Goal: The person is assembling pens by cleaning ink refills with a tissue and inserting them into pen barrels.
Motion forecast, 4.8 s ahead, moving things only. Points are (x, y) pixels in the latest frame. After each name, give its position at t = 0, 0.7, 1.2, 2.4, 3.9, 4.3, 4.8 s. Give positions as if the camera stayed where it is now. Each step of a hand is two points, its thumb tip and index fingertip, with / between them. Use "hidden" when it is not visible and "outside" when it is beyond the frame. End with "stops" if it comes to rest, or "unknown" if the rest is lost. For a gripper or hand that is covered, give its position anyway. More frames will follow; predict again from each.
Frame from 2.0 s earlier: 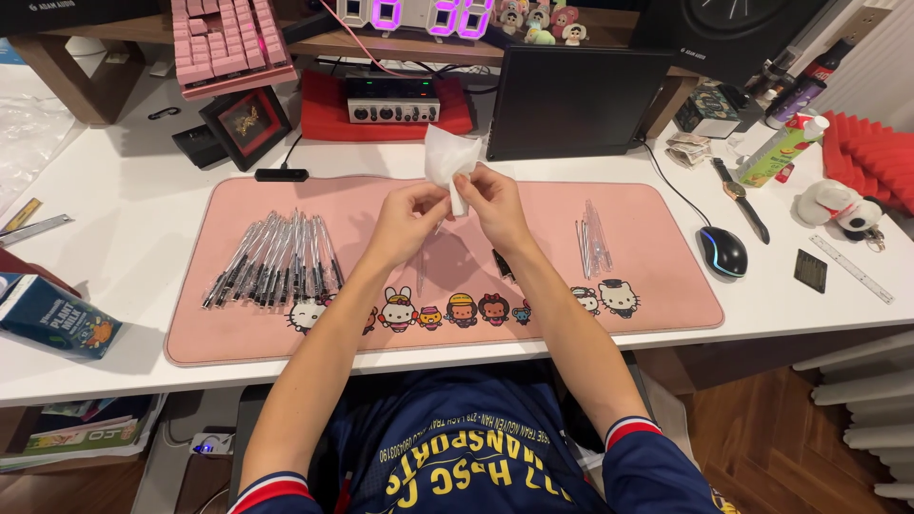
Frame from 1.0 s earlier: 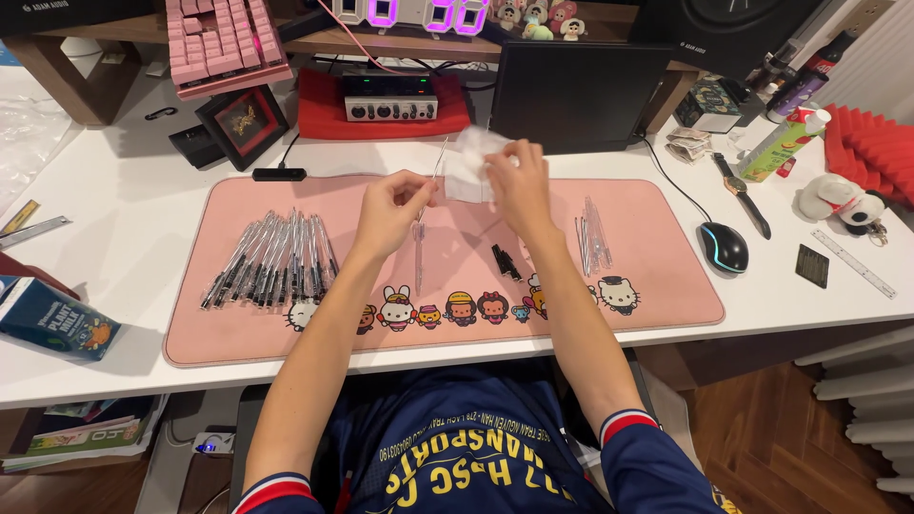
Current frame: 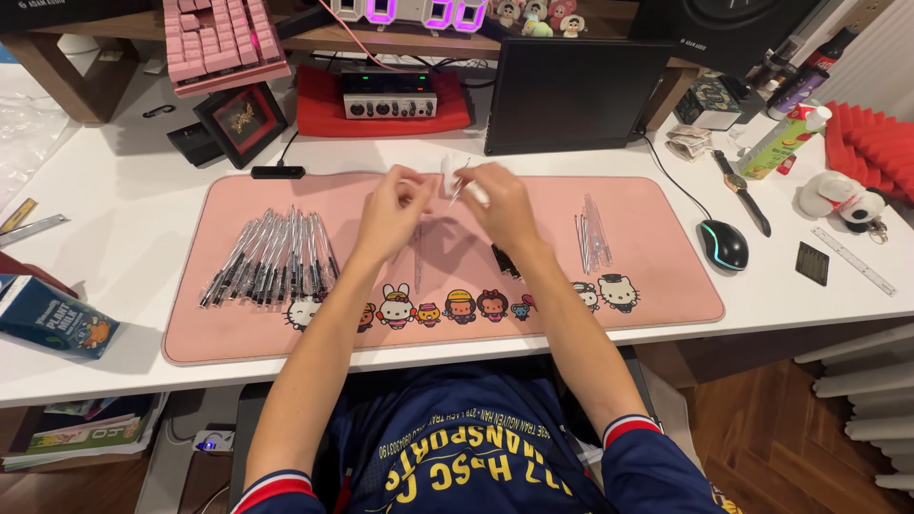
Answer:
thin ink refill: (457, 188) (502, 158) (504, 157) (441, 197) hidden hidden hidden
clear pen barrel: (418, 251) (416, 249) (449, 211) (438, 205) (416, 238) stops
black pen clicker: hidden hidden hidden hidden (516, 265) (518, 237) (446, 191)
left hand: (441, 184)/(431, 186) (432, 238)/(412, 247) (450, 218)/(447, 221) (447, 196)/(447, 210) (425, 227)/(416, 211) (437, 208)/(426, 204) (431, 191)/(432, 185)
right hand: (459, 187)/(453, 174) (506, 149)/(509, 144) (515, 144)/(513, 143) (463, 174)/(453, 152) (519, 273)/(529, 271) (532, 248)/(537, 251) (463, 184)/(462, 179)

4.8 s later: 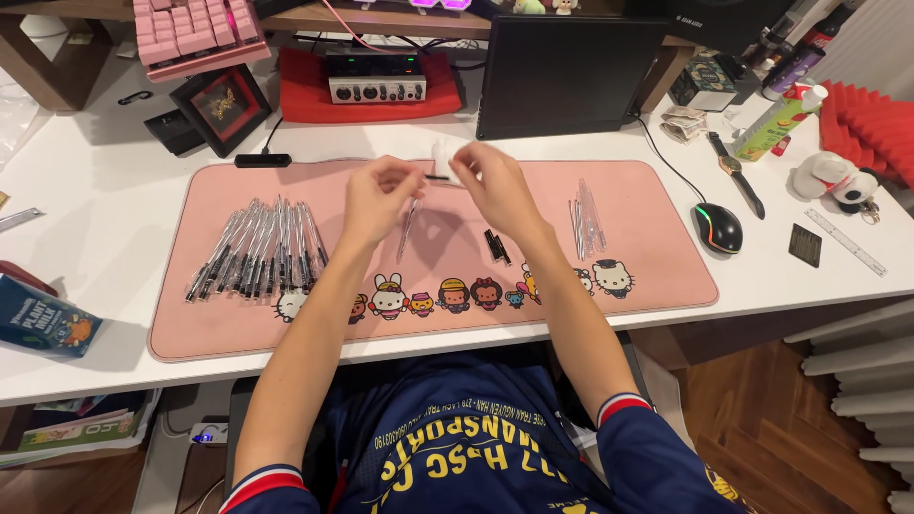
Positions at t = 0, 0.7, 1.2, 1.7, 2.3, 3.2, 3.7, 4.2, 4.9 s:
white tissue: (447, 154) (447, 154) (447, 164) (432, 145) (429, 141) (435, 145) (428, 179) (431, 198) (432, 205)
black pen clicker: (437, 177) (410, 152) (412, 153) (431, 149) (436, 168) (440, 154) (429, 185) hidden hidden
left hand: (422, 177)/(422, 171) (397, 151)/(394, 152) (397, 152)/(395, 152) (417, 162)/(416, 152) (439, 183)/(436, 172) (433, 174)/(433, 164) (412, 156)/(412, 161) (425, 169)/(415, 168) (426, 178)/(427, 168)
right hand: (455, 169)/(453, 164) (465, 147)/(465, 140) (467, 186)/(466, 174) (441, 145)/(436, 129) (440, 148)/(433, 139) (444, 146)/(431, 150) (430, 169)/(433, 178) (423, 187)/(434, 194) (426, 192)/(440, 202)

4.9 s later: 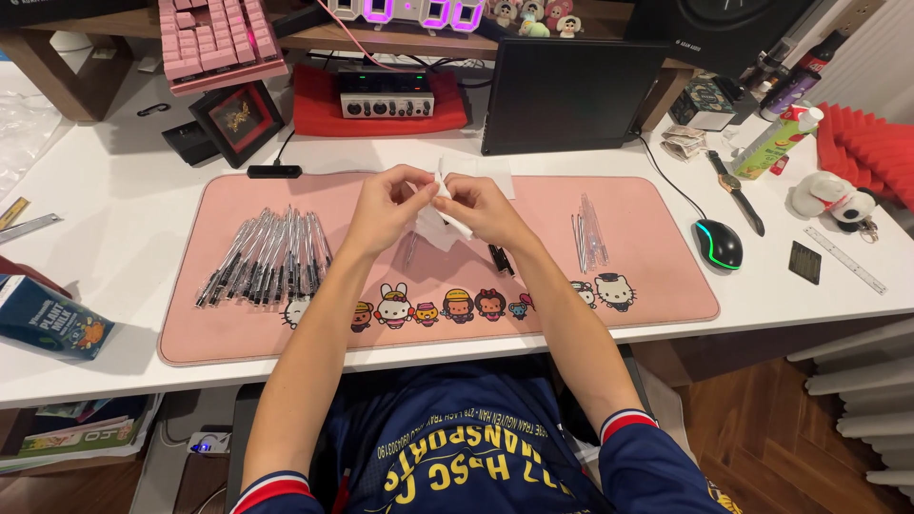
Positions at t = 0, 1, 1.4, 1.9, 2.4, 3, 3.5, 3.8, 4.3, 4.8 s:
white tissue: (441, 214) (445, 201) (446, 190) (492, 140) (469, 185) stops
clear pen barrel: (411, 244) (411, 244) (411, 244) (411, 244) (411, 244) (411, 244) (414, 233) (420, 214) (435, 197) (446, 196)
black pen clicker: hidden (433, 182) (431, 176) (425, 163) (440, 193) (439, 177) (475, 153) (480, 168) (482, 161) (482, 157)
left hand: (434, 190)/(435, 181) (431, 179)/(427, 173) (424, 172)/(420, 165) (410, 163)/(405, 162) (432, 189)/(432, 181) (432, 198)/(421, 185) (419, 225)/(405, 227) (421, 215)/(408, 220) (441, 190)/(445, 193) (445, 204)/(447, 200)
right hand: (433, 203)/(447, 214) (441, 185)/(449, 198) (442, 180)/(442, 189) (497, 145)/(493, 141) (445, 177)/(439, 167) (447, 186)/(435, 173) (480, 158)/(467, 140) (484, 153)/(478, 148) (498, 143)/(493, 132) (501, 141)/(499, 132)

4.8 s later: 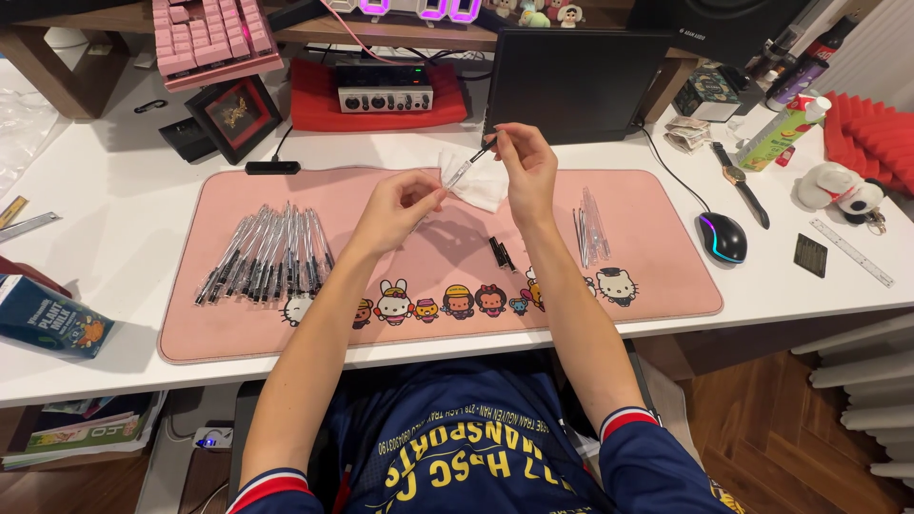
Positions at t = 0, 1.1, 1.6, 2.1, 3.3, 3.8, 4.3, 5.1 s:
clear pen barrel: (444, 190) (432, 194) (428, 200) (429, 209) (439, 195) (436, 194) (437, 193) (407, 181)
black pen clicker: (481, 150) (459, 159) (453, 166) (450, 168) (456, 151) (451, 152) (453, 150) (453, 165)
left hand: (444, 198)/(446, 194) (440, 192)/(440, 193) (435, 191)/(437, 190) (441, 186)/(443, 185) (450, 191)/(449, 186) (450, 189)/(448, 181) (451, 192)/(446, 185) (423, 189)/(417, 169)
right hand: (500, 134)/(497, 124) (466, 152)/(460, 139) (460, 156)/(454, 143) (454, 161)/(452, 141) (445, 170)/(457, 129) (443, 172)/(453, 130) (444, 173)/(467, 121) (449, 168)/(464, 155)

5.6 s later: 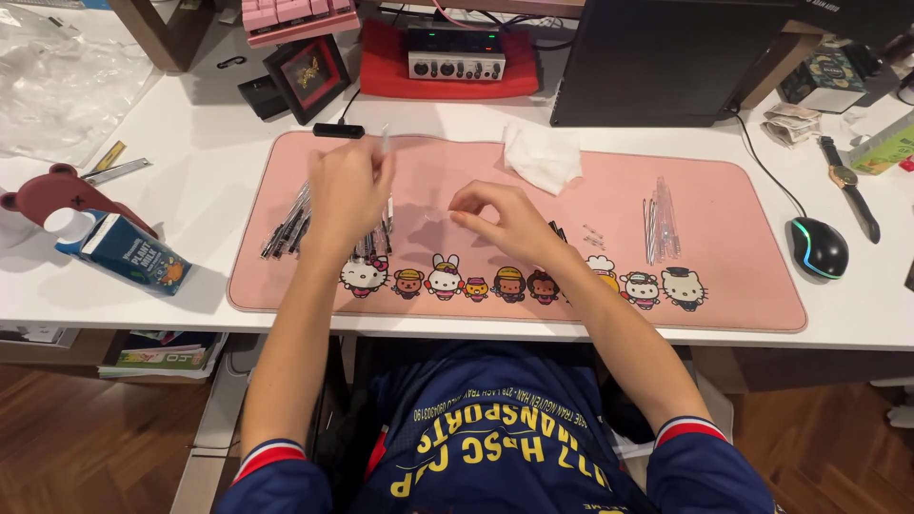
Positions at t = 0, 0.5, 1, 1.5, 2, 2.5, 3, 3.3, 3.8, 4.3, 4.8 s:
white tissue: (543, 157) (543, 157) (543, 157) (543, 157) (543, 157) (525, 153) (532, 139) (512, 153) (503, 150) (538, 136) (592, 121)
clear pen barrel: hidden hidden (667, 234) (667, 235) (571, 111) (479, 97) (490, 105) (507, 111) (525, 117) (518, 162) (525, 124)
left hand: (392, 156)/(382, 171) (376, 186)/(364, 187) (494, 183)/(462, 186) (487, 175)/(466, 184) (523, 167)/(534, 173) (469, 148)/(471, 150) (478, 155)/(479, 155) (500, 169)/(504, 165) (505, 174)/(511, 174) (510, 180)/(511, 191) (496, 167)/(499, 174)
right hand: (453, 219)/(447, 209) (492, 194)/(489, 187) (669, 220)/(686, 226) (676, 232)/(694, 234) (557, 146)/(560, 133) (521, 164)/(541, 139) (545, 135)/(551, 132) (506, 142)/(512, 127) (504, 146)/(500, 153) (554, 120)/(544, 120) (616, 108)/(606, 104)

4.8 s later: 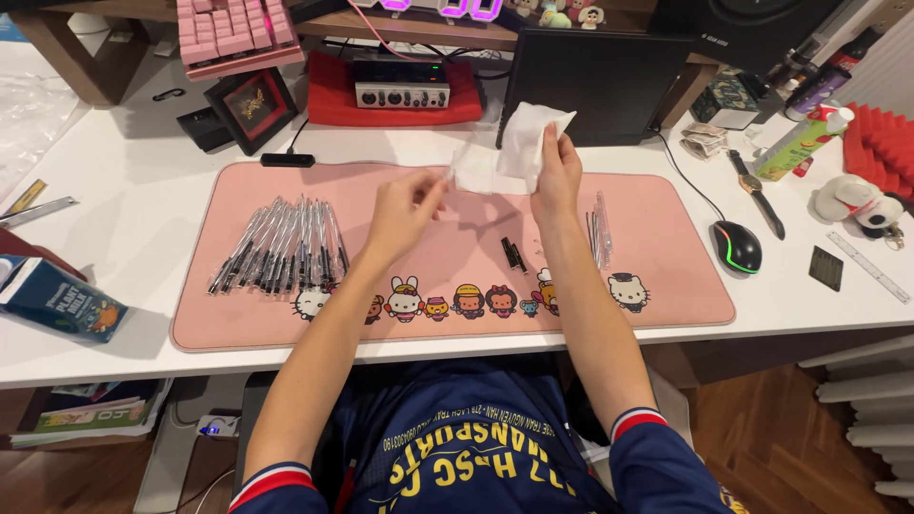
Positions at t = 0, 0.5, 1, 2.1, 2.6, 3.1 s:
white tissue: (530, 140) (455, 174) (445, 230) (452, 218) (447, 216) (488, 145)
clear pen barrel: (470, 144) (476, 134) (427, 176) (421, 160) (423, 161) (362, 146)
left hand: (446, 185)/(449, 192) (463, 194)/(446, 204) (418, 156)/(433, 165) (434, 167)/(434, 168) (439, 168)/(436, 169) (356, 139)/(375, 143)
right hand: (550, 127)/(541, 124) (463, 164)/(459, 169) (437, 208)/(436, 220) (451, 193)/(439, 202) (446, 195)/(439, 209) (497, 146)/(492, 140)

